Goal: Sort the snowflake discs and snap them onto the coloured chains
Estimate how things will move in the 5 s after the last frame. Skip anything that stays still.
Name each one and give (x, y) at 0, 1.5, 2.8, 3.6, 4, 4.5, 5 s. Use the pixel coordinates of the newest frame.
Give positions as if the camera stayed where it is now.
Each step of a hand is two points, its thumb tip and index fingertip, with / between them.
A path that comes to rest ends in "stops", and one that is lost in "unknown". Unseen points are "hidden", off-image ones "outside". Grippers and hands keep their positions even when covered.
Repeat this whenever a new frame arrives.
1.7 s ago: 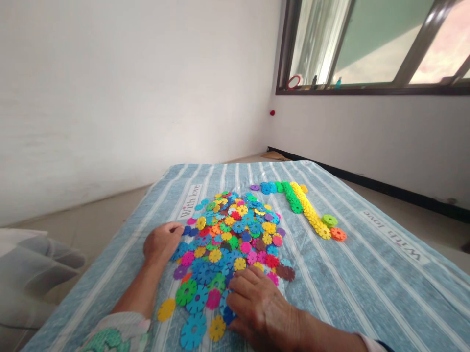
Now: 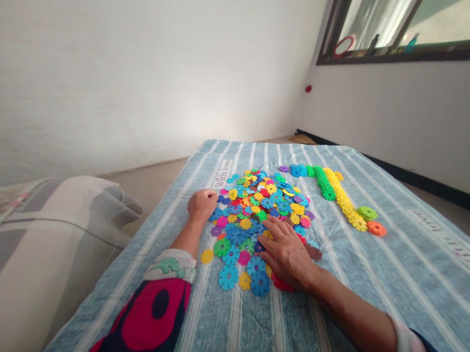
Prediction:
small dark blue snowflake disc: (220, 197) (220, 197) (216, 196) (221, 196) (220, 196) (222, 192) (256, 202)
dark blue snowflake disc: hidden (279, 257) (279, 257) (279, 257) (279, 253) (280, 249) (285, 228)
left hand: (216, 196)/(217, 197) (221, 198)/(219, 197) (217, 197)/(218, 191) (222, 197)/(221, 192) (223, 198)/(221, 192) (224, 195)/(222, 190) (256, 203)/(255, 198)
right hand: (262, 251)/(259, 242) (284, 269)/(272, 261) (286, 258)/(273, 258) (281, 252)/(274, 255) (280, 263)/(272, 253) (279, 255)/(278, 257) (278, 234)/(280, 234)

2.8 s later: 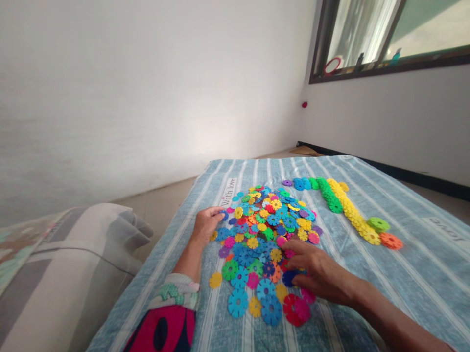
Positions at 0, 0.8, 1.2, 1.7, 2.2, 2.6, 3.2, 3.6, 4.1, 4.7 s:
small dark blue snowflake disc: (224, 215) (228, 214) (228, 215) (230, 211) (262, 219) (289, 230) (294, 227) (295, 228) (293, 231) (293, 234)
dark blue snowflake disc: (291, 279) (291, 279) (290, 273) (290, 269) (292, 246) (298, 231) (301, 227) (302, 228) (298, 232) (298, 233)
left hand: (225, 215)/(226, 209) (230, 215)/(228, 210) (231, 216)/(229, 211) (231, 213)/(229, 208) (263, 221)/(262, 215) (289, 232)/(288, 226) (288, 229)/(287, 224) (289, 231)/(293, 224) (289, 235)/(296, 231) (291, 238)/(296, 232)
right hand: (298, 277)/(285, 278) (292, 271)/(285, 275) (292, 283)/(283, 273) (290, 275)/(289, 277) (287, 252)/(290, 252) (291, 238)/(291, 235) (290, 233)/(291, 230) (291, 231)/(285, 229) (295, 237)/(284, 230) (293, 239)/(283, 233)

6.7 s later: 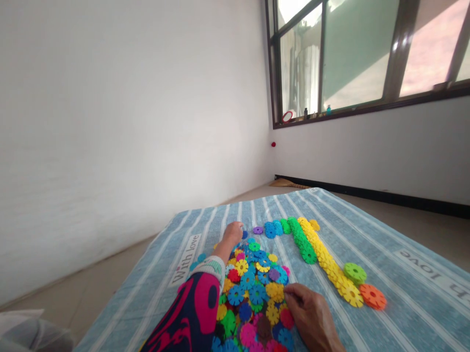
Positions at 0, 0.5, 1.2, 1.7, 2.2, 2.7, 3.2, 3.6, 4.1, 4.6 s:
left hand: (247, 230)/(244, 226) (232, 245)/(235, 250) (251, 268)/(253, 264) (239, 295)/(244, 291) (235, 303)/(242, 297) (204, 304)/(210, 293) (156, 305)/(158, 302) (168, 302)/(170, 296) (176, 303)/(180, 296) (181, 303)/(184, 297)
right hand: (287, 294)/(282, 300) (288, 293)/(281, 300) (290, 293)/(283, 296) (291, 292)/(283, 295) (291, 291)/(283, 294) (293, 292)/(286, 293) (297, 289)/(293, 288) (301, 286)/(300, 283) (301, 290)/(299, 283) (298, 295)/(295, 289)

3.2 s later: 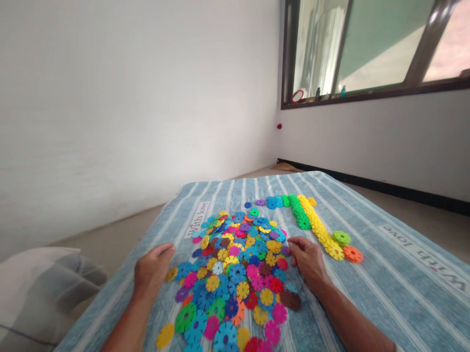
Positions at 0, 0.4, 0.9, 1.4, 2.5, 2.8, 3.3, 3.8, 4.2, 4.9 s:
left hand: (172, 248)/(173, 247) (182, 246)/(183, 244) (189, 247)/(191, 244) (193, 248)/(194, 245) (194, 249)/(195, 247) stops
right hand: (288, 243)/(285, 243) (292, 241)/(291, 240) (292, 243)/(291, 240) (289, 247)/(287, 244) (285, 249)/(283, 250) (285, 249)/(283, 251) (286, 248)/(281, 250) (285, 247)/(282, 249) (292, 241)/(289, 240) (257, 287)/(255, 269)

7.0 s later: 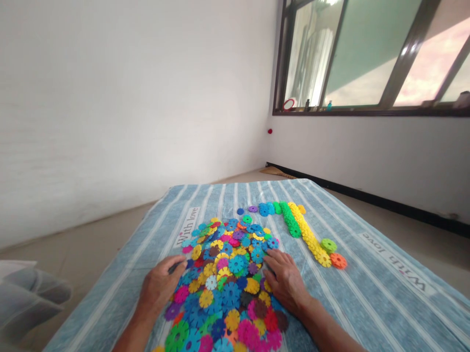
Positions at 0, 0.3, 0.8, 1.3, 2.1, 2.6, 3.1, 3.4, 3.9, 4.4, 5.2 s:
dark blue snowflake disc: hidden (266, 252) (267, 255) (277, 243) (282, 249) (273, 222) (264, 215) stops
right hand: (268, 269)/(261, 264) (271, 259)/(267, 249) (273, 258)/(266, 250) (279, 248)/(274, 242) (285, 248)/(279, 244) (277, 223)/(271, 221) (269, 214)/(261, 212) (268, 214)/(262, 210) (267, 219)/(266, 212) stops

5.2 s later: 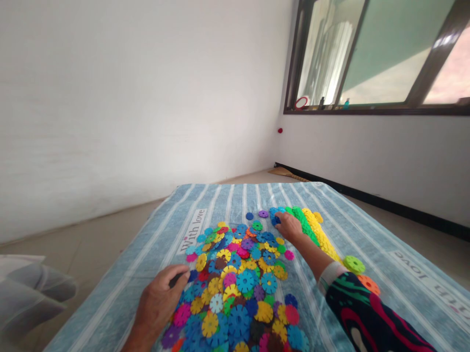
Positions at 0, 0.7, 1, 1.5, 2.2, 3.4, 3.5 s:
right hand: (278, 225)/(275, 218) (285, 218)/(282, 215) (283, 218)/(280, 215) (282, 223)/(278, 220) (280, 219)/(276, 216) (294, 264)/(291, 269) (299, 272)/(296, 279)

